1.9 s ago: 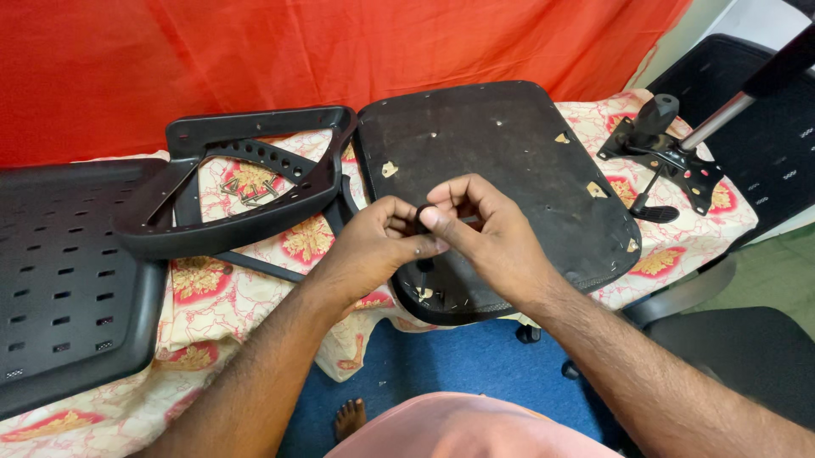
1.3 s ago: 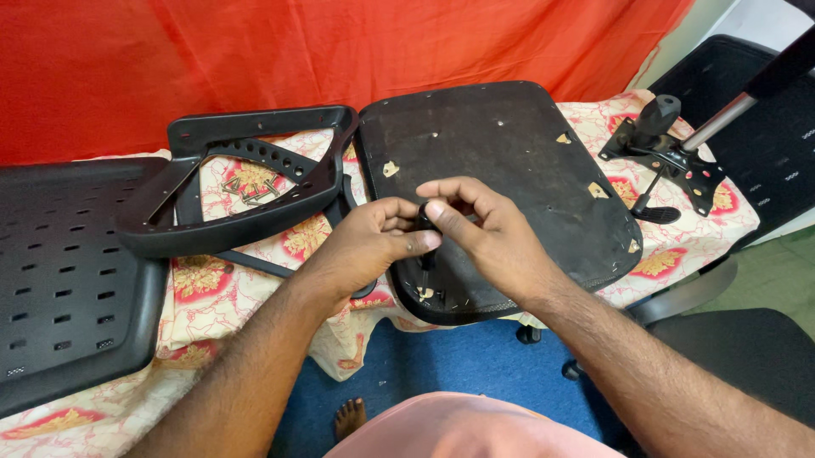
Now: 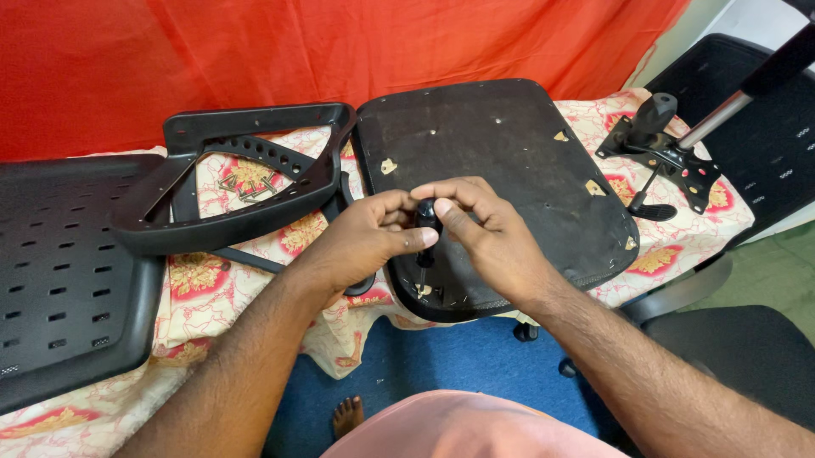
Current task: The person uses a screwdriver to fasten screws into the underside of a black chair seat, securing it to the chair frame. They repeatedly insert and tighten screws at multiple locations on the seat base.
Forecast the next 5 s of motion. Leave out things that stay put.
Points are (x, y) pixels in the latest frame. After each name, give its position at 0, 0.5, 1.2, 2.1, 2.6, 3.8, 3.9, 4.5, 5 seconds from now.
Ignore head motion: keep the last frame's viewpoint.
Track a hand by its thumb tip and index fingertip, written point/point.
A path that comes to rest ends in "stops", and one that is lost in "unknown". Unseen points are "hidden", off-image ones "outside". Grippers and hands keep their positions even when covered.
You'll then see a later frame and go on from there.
left hand: (431, 237)/(433, 214) (437, 242)/(437, 209) (432, 246)/(438, 206) (432, 241)/(441, 196) (437, 244)/(440, 206) (431, 236)/(437, 195) (436, 239)/(438, 200) (434, 237)/(441, 201) (430, 232)/(438, 218)
right hand: (437, 209)/(421, 199) (426, 219)/(429, 185) (424, 217)/(423, 187) (431, 210)/(424, 186) (420, 216)/(428, 201) (425, 211)/(425, 185) (422, 212)/(426, 184) (426, 208)/(424, 186) (432, 207)/(422, 187)

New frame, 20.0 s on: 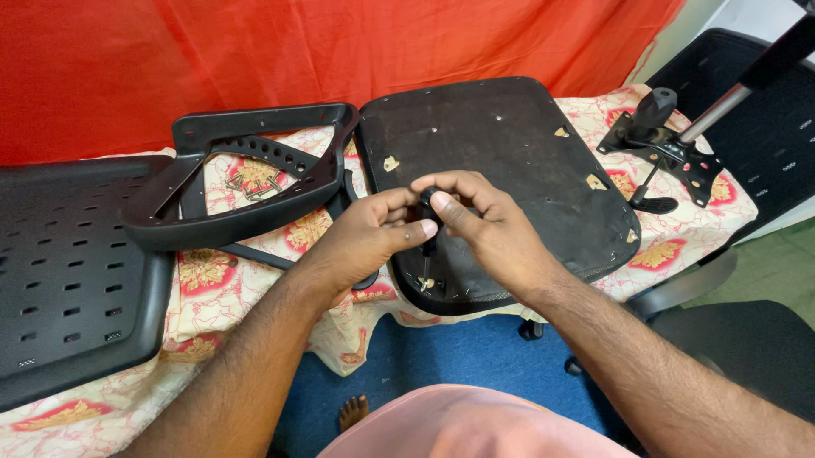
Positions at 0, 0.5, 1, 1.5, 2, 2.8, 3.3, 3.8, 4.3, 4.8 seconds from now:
black-handled screwdriver: (429, 247) (428, 250) (426, 256) (429, 245) (427, 247) (428, 246) (430, 237) (433, 238) (448, 233) (473, 220)
left hand: (434, 227)/(440, 201) (437, 232)/(435, 203) (438, 238)/(432, 216) (431, 231)/(434, 209) (437, 230)/(442, 208) (432, 234)/(436, 213) (438, 242)/(434, 219) (441, 258)/(427, 234) (421, 303)/(420, 283) (436, 278)/(425, 279)
right hand: (438, 201)/(422, 189) (430, 205)/(425, 192) (421, 214)/(430, 198) (437, 198)/(428, 180) (432, 206)/(429, 178) (438, 198)/(425, 176) (433, 213)/(429, 181) (428, 220)/(432, 186) (468, 202)/(457, 164) (500, 179)/(502, 150)

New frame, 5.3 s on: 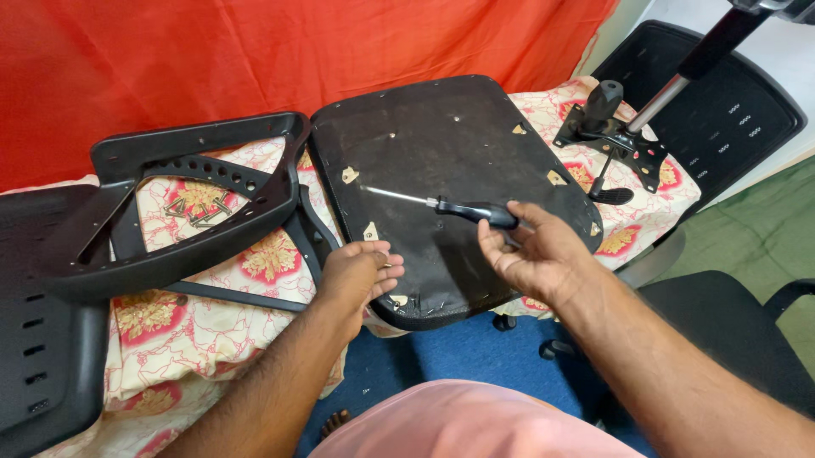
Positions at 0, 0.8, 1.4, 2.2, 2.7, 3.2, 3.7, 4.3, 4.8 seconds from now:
black-handled screwdriver: (448, 207) (333, 217) (256, 164) (383, 211) (488, 222) (529, 217) (613, 188) (644, 175) (654, 164)
left hand: (380, 257)/(387, 247) (275, 222)/(280, 207) (138, 147)/(201, 170) (374, 202)/(375, 197) (479, 241)/(466, 228) (515, 236)/(496, 227) (568, 196)/(553, 191) (648, 173)/(637, 178) (648, 167)/(629, 167)
right hand: (509, 203)/(494, 218) (308, 236)/(301, 226) (229, 179)/(229, 172) (378, 236)/(377, 233) (498, 234)/(488, 225) (553, 225)/(549, 215) (644, 156)/(648, 162) (668, 141)/(671, 139) (675, 133)/(666, 125)

